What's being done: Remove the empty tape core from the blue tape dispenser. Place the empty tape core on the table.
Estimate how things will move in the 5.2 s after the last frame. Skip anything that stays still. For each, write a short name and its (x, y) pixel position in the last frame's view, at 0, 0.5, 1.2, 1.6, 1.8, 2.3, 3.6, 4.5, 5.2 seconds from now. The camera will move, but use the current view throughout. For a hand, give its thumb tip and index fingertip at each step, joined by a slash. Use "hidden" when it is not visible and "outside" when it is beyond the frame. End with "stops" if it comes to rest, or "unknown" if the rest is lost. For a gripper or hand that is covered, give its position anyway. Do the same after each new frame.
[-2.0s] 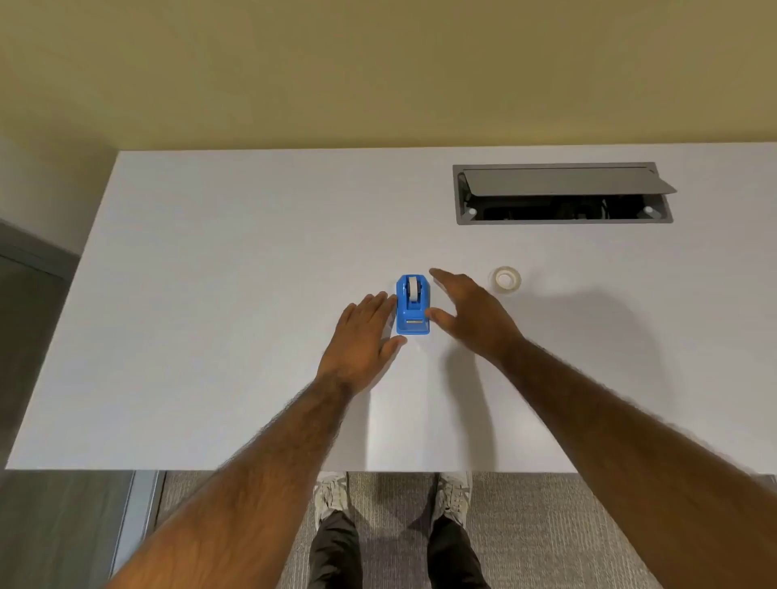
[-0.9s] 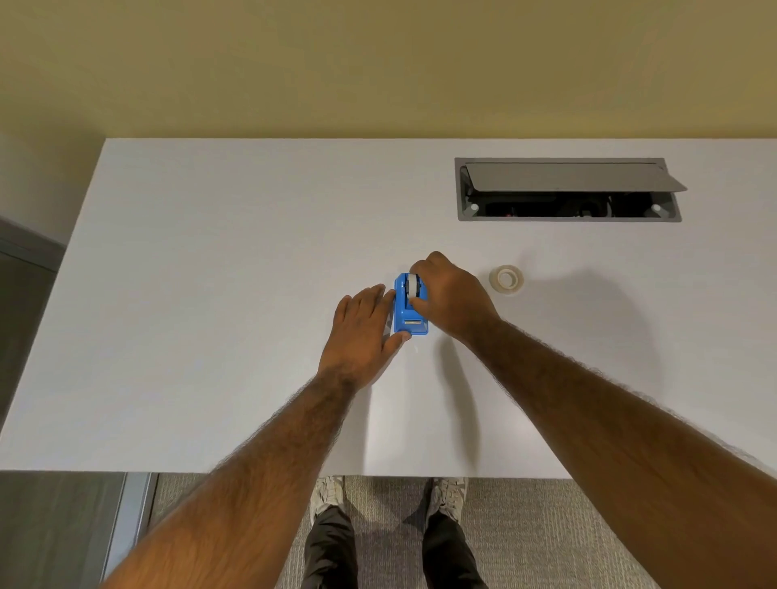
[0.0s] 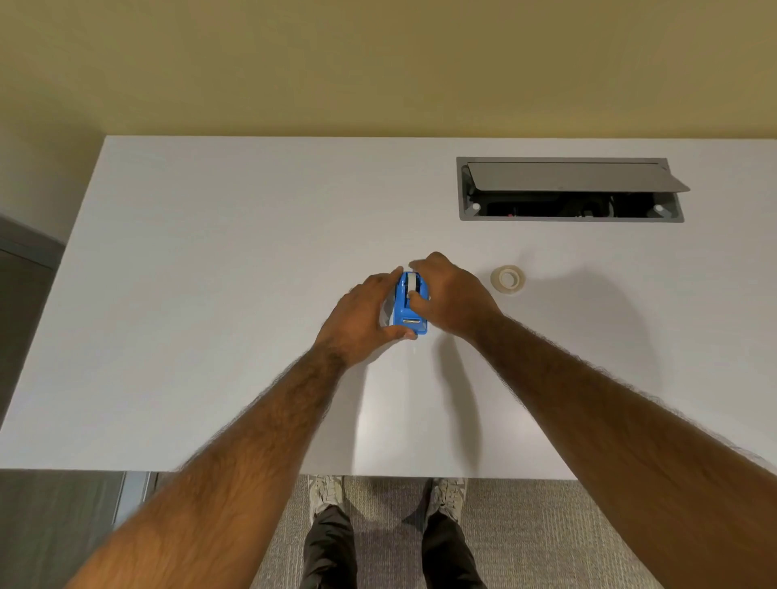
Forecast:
empty white tape core: (413, 282) (413, 285) (413, 287) (413, 284) (415, 283) (421, 270) (414, 257) (401, 223) (408, 224)
small black tape spindle: (412, 285) (412, 287) (416, 290) (415, 286) (415, 284) (416, 272) hidden (438, 257) (440, 258)
left hand: (417, 332)/(397, 269) (415, 334)/(398, 268) (418, 333)/(402, 271) (417, 333)/(401, 272) (418, 337)/(400, 270) (412, 284)/(407, 265) (415, 268)/(406, 260) (406, 236)/(400, 204) (392, 227)/(391, 217)
right hand: (412, 292)/(417, 271) (411, 301)/(416, 275) (411, 308)/(418, 283) (410, 302)/(418, 281) (411, 301)/(419, 282) (420, 287)/(422, 262) (424, 258)/(420, 252) (449, 257)/(443, 246) (449, 258)/(444, 249)

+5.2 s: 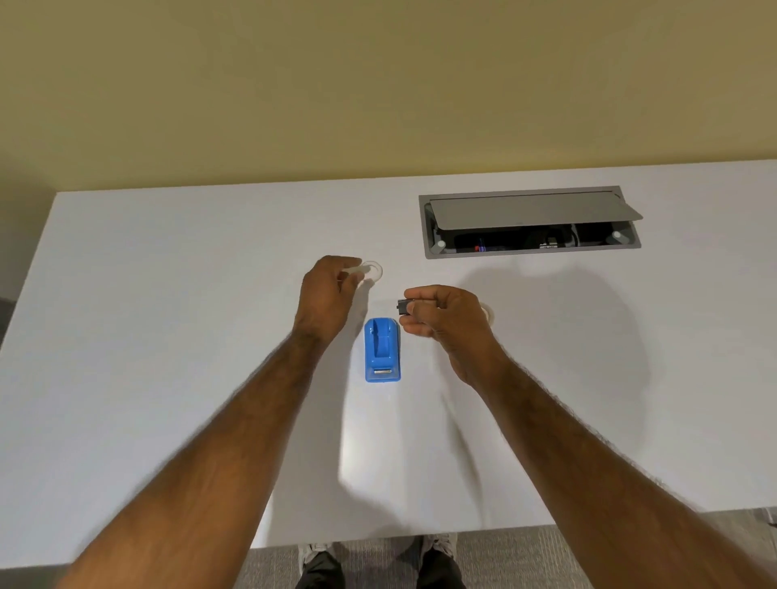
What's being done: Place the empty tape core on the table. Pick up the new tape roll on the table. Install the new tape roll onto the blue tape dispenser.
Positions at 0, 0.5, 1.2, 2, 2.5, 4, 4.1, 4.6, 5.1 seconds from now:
new clear tape roll: (488, 315) (488, 315) (476, 315) (471, 317) (391, 300) (381, 305) stops
small black tape spindle: (404, 307) (375, 315) (364, 325) (369, 319) (368, 312) (372, 308) (372, 307) (377, 307) hidden
left hand: (356, 275)/(355, 263) (370, 323)/(368, 302) (358, 331)/(360, 317) (363, 326)/(363, 311) (363, 324)/(363, 305) (365, 316)/(369, 296) (364, 316)/(367, 298) (363, 316)/(366, 303) (366, 315)/(368, 305)
right hand: (414, 307)/(408, 297) (383, 311)/(384, 305) (486, 330)/(477, 304) (479, 332)/(467, 309) (393, 322)/(390, 285) (380, 324)/(379, 290) (380, 324)/(378, 291) (377, 322)/(377, 289) (388, 312)/(383, 303)

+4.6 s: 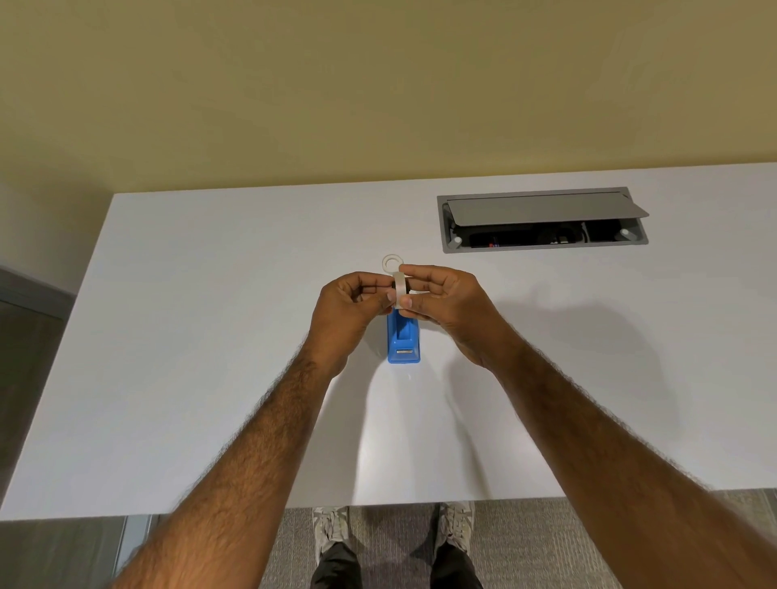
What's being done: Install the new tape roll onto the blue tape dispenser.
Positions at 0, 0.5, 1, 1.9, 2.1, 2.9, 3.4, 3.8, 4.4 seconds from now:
new clear tape roll: (401, 289) (401, 289) (407, 289) (411, 287) (409, 286) (416, 309) (410, 317) stops
small black tape spindle: (402, 288) hidden hidden (404, 287) (402, 286) (410, 308) (404, 317) stops
left hand: (389, 296)/(391, 285) (392, 296)/(393, 287) (398, 296)/(396, 282) (405, 300)/(397, 280) (402, 299)/(393, 279) (399, 341)/(381, 298) (404, 368)/(377, 306) (398, 365)/(374, 318) (367, 336)/(371, 306)
right hand: (403, 299)/(402, 272) (412, 291)/(407, 284) (414, 290)/(414, 289) (421, 283)/(413, 291) (419, 285)/(414, 267) (414, 323)/(410, 287) (407, 329)/(405, 299) (404, 328)/(406, 302) (405, 333)/(408, 306)

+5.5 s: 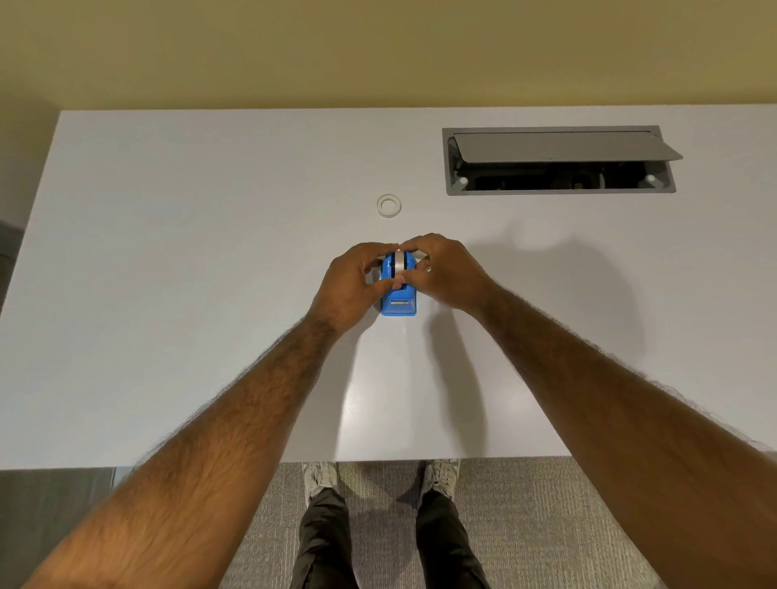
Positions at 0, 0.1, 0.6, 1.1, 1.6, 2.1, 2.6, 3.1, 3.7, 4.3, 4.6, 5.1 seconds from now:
right hand: (400, 272)/(404, 252) (401, 273)/(404, 253) (393, 273)/(400, 267) (400, 269)/(403, 259) (405, 257)/(406, 247) (403, 256)/(407, 255) (396, 263)/(407, 256) (395, 251)/(406, 254) (399, 248)/(407, 253) (406, 251)/(408, 256) (403, 244)/(408, 246) (399, 248)/(407, 250)

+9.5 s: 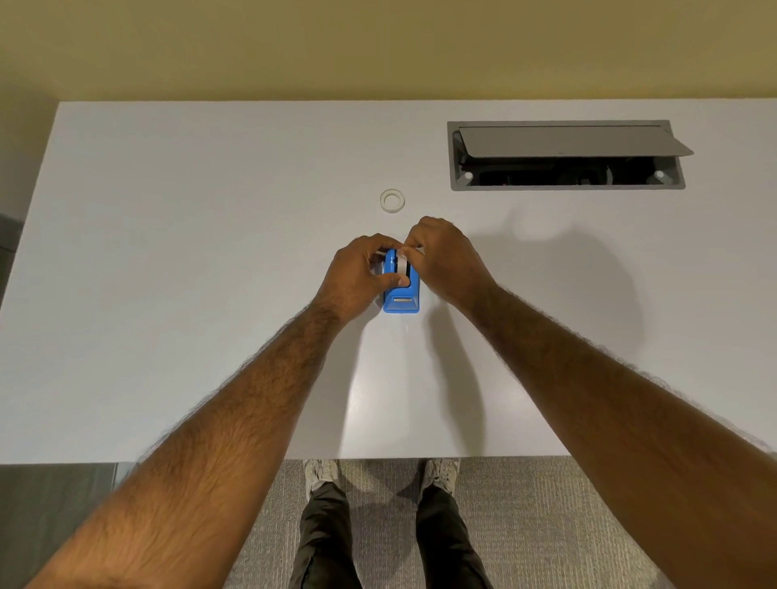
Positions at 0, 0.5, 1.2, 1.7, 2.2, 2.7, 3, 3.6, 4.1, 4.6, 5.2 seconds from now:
left hand: (405, 283)/(395, 254) (406, 282)/(396, 251) (403, 281)/(393, 251) (405, 284)/(395, 254) (406, 285)/(396, 254) (407, 285)/(395, 254) (409, 311)/(388, 244) stops
right hand: (406, 245)/(415, 252) (416, 248)/(411, 250) (393, 256)/(399, 241) (406, 249)/(414, 251) (409, 256)/(410, 253) (404, 246)/(413, 249) (409, 250)/(415, 253) (408, 273)/(416, 268) (415, 309)/(420, 294) (416, 310)/(415, 306) (406, 343)/(407, 321)

